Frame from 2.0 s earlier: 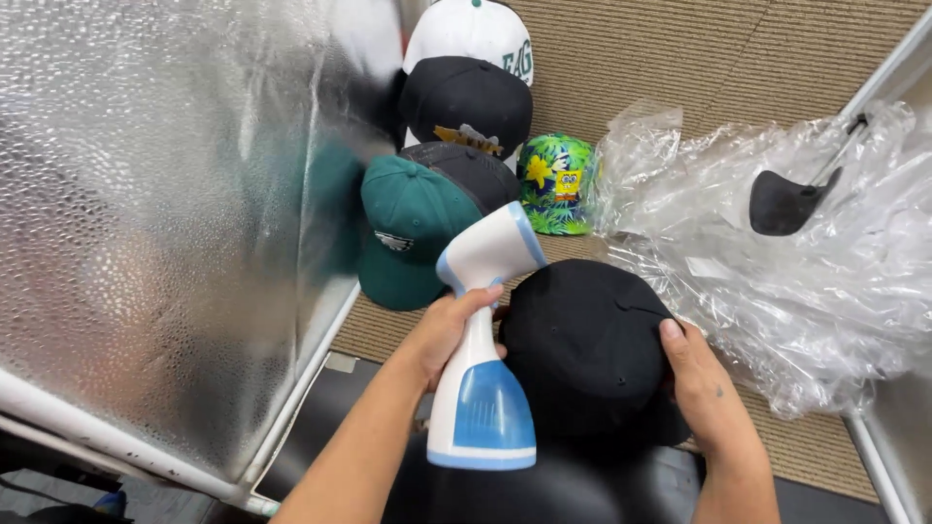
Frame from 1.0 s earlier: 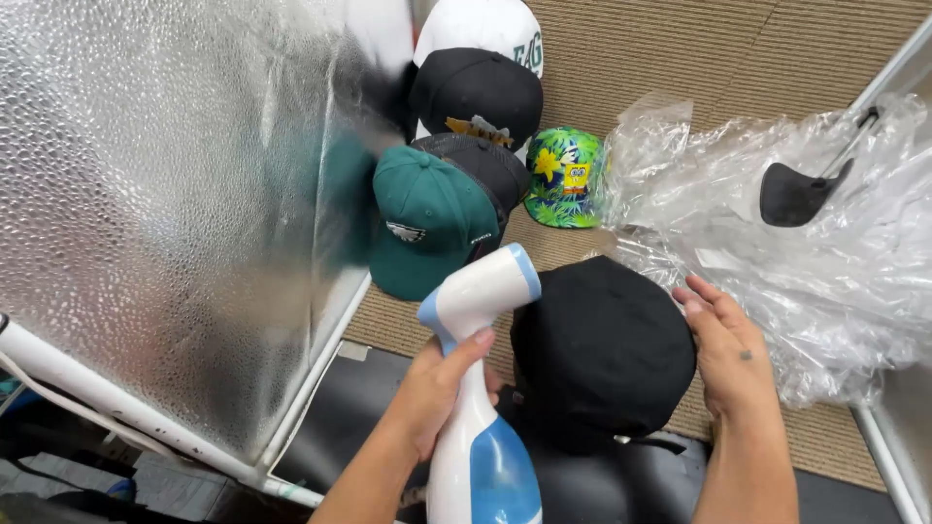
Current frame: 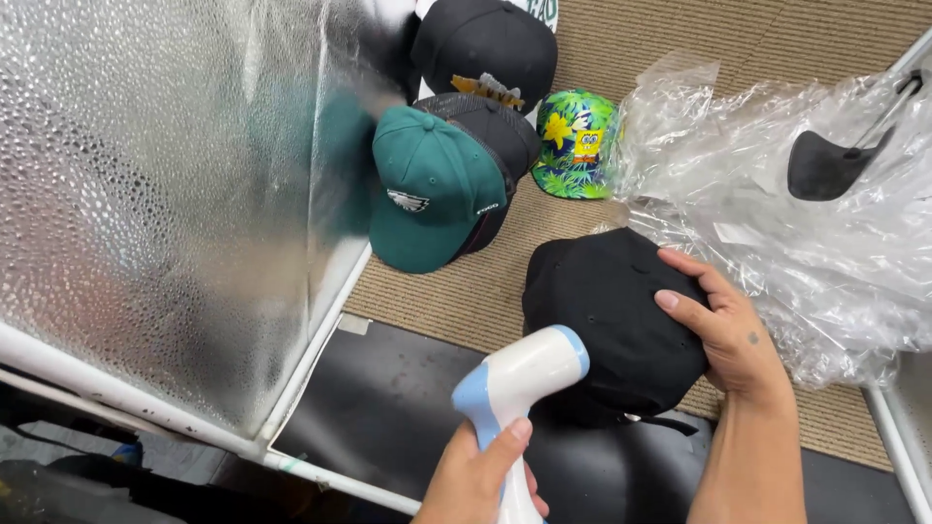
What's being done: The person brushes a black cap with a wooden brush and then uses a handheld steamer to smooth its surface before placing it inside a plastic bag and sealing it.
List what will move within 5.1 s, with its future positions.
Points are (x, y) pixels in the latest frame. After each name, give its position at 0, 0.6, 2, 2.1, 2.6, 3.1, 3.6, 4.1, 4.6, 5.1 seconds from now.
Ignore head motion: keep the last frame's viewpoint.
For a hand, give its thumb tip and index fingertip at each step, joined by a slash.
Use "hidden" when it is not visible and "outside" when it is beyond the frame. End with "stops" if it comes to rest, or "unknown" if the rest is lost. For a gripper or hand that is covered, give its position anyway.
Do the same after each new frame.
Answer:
white and blue handheld steamer: (507, 408) (496, 395) (493, 404) (489, 395) (502, 410) (519, 415) (526, 420) (453, 376) (504, 333) (421, 271)
black cap with orange logo: (615, 323) (617, 324) (619, 334) (620, 335) (618, 330) (619, 324) (621, 321) (617, 331) (637, 330) (656, 340)
left hand: (522, 422)/(521, 432) (508, 399)/(506, 412) (507, 418)/(508, 424) (501, 397)/(500, 413) (512, 432)/(509, 422) (531, 456)/(532, 439) (537, 461)/(528, 439) (480, 354)/(468, 354) (485, 369)/(466, 333) (541, 283)/(555, 282)
right hand: (663, 297)/(660, 257) (666, 305)/(662, 261) (667, 316)/(657, 270) (668, 314)/(657, 269) (664, 303)/(656, 262) (665, 305)/(654, 265) (665, 305)/(658, 263) (664, 301)/(655, 265) (700, 279)/(655, 268) (713, 270)/(653, 267)

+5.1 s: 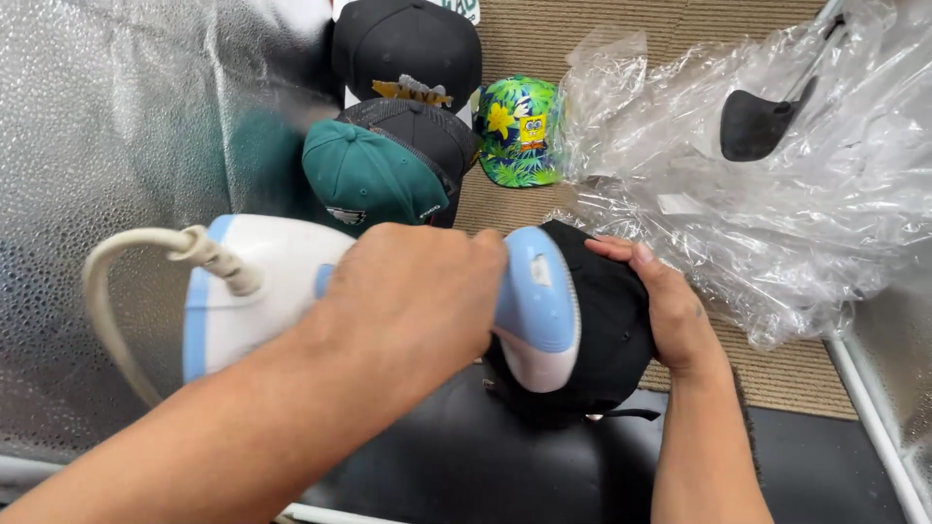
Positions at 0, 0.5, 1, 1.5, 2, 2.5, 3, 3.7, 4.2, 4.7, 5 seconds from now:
white and blue handheld steamer: (328, 291) (449, 274) (462, 274) (299, 314) (324, 283) (339, 250) (474, 209) (474, 231) (508, 252) (411, 299) (424, 340)
black cap with orange logo: (597, 323) (591, 399) (606, 407) (588, 325) (594, 326) (569, 343) (560, 321) (561, 327) (566, 342) (572, 387) (568, 319)
left hand: (456, 286)/(473, 283) (565, 304)/(587, 312) (609, 349)/(612, 326) (429, 308)/(448, 302) (457, 269)/(474, 270) (461, 244)/(460, 227) (451, 229)/(431, 214) (450, 249)/(424, 225) (473, 268)/(456, 231) (530, 285)/(542, 282) (403, 384)/(377, 334)
right hand: (639, 246)/(588, 249) (646, 265)/(630, 268) (654, 238)/(595, 261) (662, 243)/(589, 253) (658, 242)/(594, 252) (657, 243)/(592, 246) (654, 243)/(586, 247) (645, 242)/(588, 247) (647, 240)/(588, 243) (642, 239)/(609, 286) (652, 241)/(593, 250)

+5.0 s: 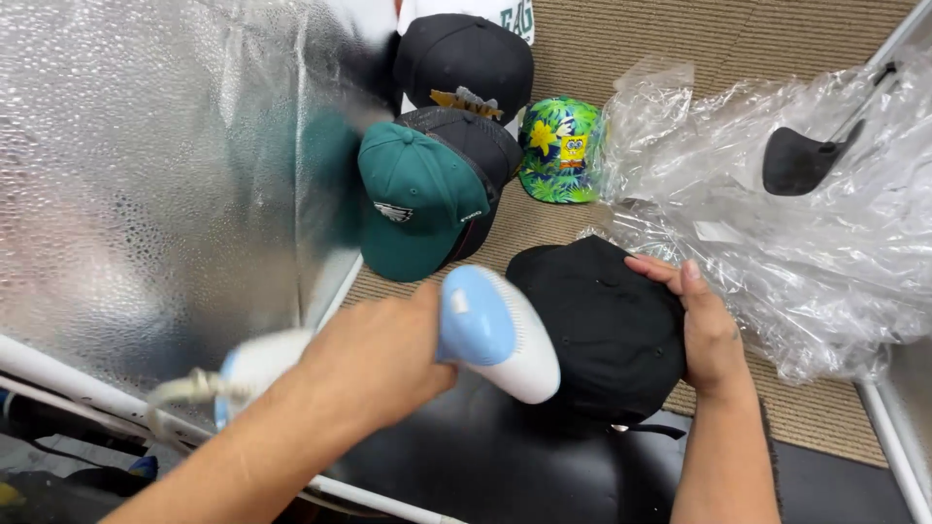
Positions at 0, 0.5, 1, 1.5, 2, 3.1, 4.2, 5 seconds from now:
white and blue handheld steamer: (466, 332) (444, 385) (467, 398) (491, 419) (440, 387) (429, 316) (426, 278) (472, 284)
black cap with orange logo: (600, 329) (597, 331) (595, 330) (594, 329) (595, 330) (595, 332) (594, 391) (609, 416)
left hand: (443, 370)/(422, 322) (476, 335)/(468, 359) (491, 407)/(490, 425) (505, 450)/(507, 434) (470, 354)/(462, 373) (469, 297)/(462, 302) (555, 292)/(551, 274) (606, 295)/(619, 293)
right hand: (691, 261)/(630, 266) (689, 258)/(635, 260) (681, 259)/(632, 266) (673, 266)/(632, 268) (661, 273)/(631, 268) (661, 273)/(629, 264) (665, 259)/(620, 250) (676, 272)/(625, 267)

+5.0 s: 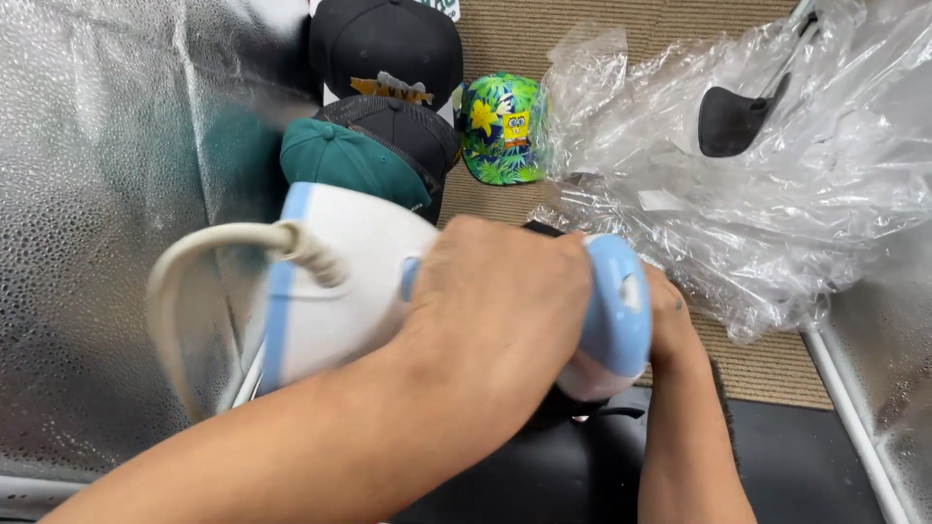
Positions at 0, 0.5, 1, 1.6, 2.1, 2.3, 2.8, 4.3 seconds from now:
white and blue handheld steamer: (400, 291) (496, 278) (327, 334) (417, 385) (462, 439) (454, 437) (442, 426) (492, 378)
black cap with orange logo: (568, 405) (582, 361) (597, 319) (551, 315) (544, 313) (544, 314) (546, 317) (582, 336)
left hand: (543, 288)/(559, 281) (618, 365)/(625, 328) (486, 323)/(494, 322) (411, 437)/(369, 399) (488, 475)/(482, 458) (477, 453)/(485, 464) (457, 435)/(464, 443) (524, 377)/(504, 331)
right hand: (620, 250)/(572, 248) (622, 246)/(577, 240) (616, 247)/(574, 238) (615, 245)/(577, 237) (611, 243)/(575, 235) (609, 243)/(577, 234) (609, 241)/(574, 234) (656, 319)/(648, 263)

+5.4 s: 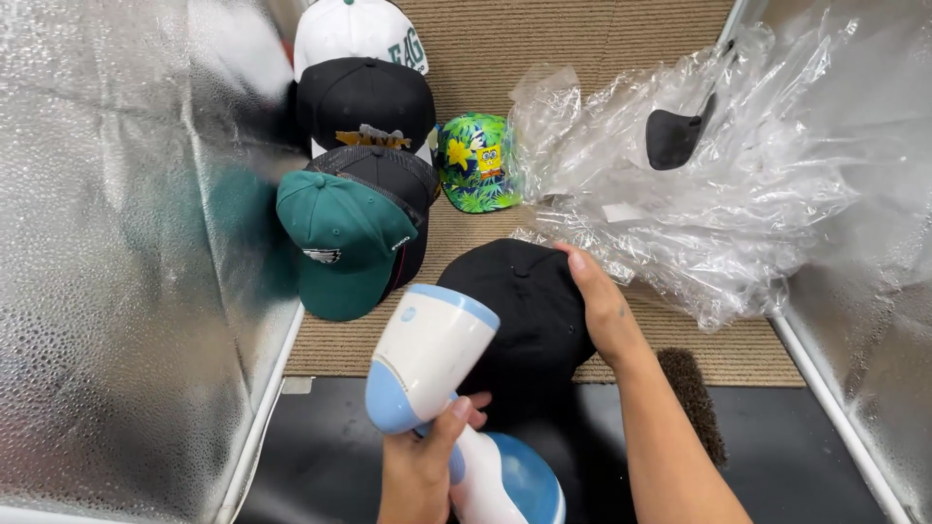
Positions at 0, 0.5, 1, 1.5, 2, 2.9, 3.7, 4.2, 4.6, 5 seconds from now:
white and blue handheld steamer: (444, 408) (428, 386) (401, 312) (490, 293) (477, 287) (432, 444) (438, 435) (366, 462) (430, 451) (439, 457)
black cap with orange logo: (524, 313) (523, 322) (539, 344) (549, 359) (541, 345) (528, 329) (522, 327) stops
left hand: (463, 402)/(476, 418) (444, 373)/(446, 375) (404, 356)/(385, 290) (457, 308)/(443, 266) (442, 288)/(421, 274) (457, 438)/(450, 450) (462, 436)/(462, 465) (402, 445)/(407, 423) (457, 452)/(470, 431) (467, 452)/(481, 436)
right hand: (575, 255)/(549, 247) (574, 259)/(555, 253) (525, 271)/(516, 242) (517, 252)/(501, 252) (525, 248)/(506, 251) stops

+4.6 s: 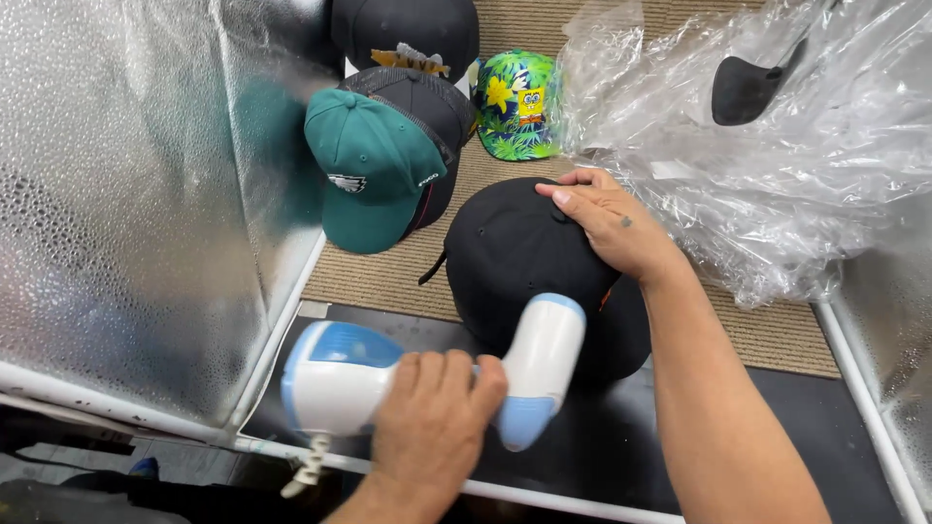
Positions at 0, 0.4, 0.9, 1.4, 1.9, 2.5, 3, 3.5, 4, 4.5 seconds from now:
white and blue handheld steamer: (437, 381) (446, 389) (367, 374) (418, 353) (311, 263) (396, 278) (309, 198) (307, 210) (307, 219) (307, 219)
black cap with orange logo: (542, 269) (540, 273) (549, 277) (556, 280) (572, 285) (554, 281) (539, 278) (547, 279) (535, 284) (539, 297)
left hand: (464, 387)/(480, 367) (474, 388)/(491, 374) (398, 374)/(402, 346) (413, 382)/(399, 349) (466, 266)/(438, 226) (382, 303)/(363, 246) (323, 200)/(287, 203) (348, 212)/(277, 208) (487, 319)/(459, 287) (480, 325)/(460, 294)
right hand: (563, 192)/(540, 190) (564, 193)/(542, 190) (564, 193)/(544, 191) (563, 194)/(540, 194) (558, 197)/(540, 192) (565, 195)/(546, 190) (570, 193)/(556, 185) (594, 188)/(572, 183) (615, 239)/(609, 238) (664, 344)/(692, 314)

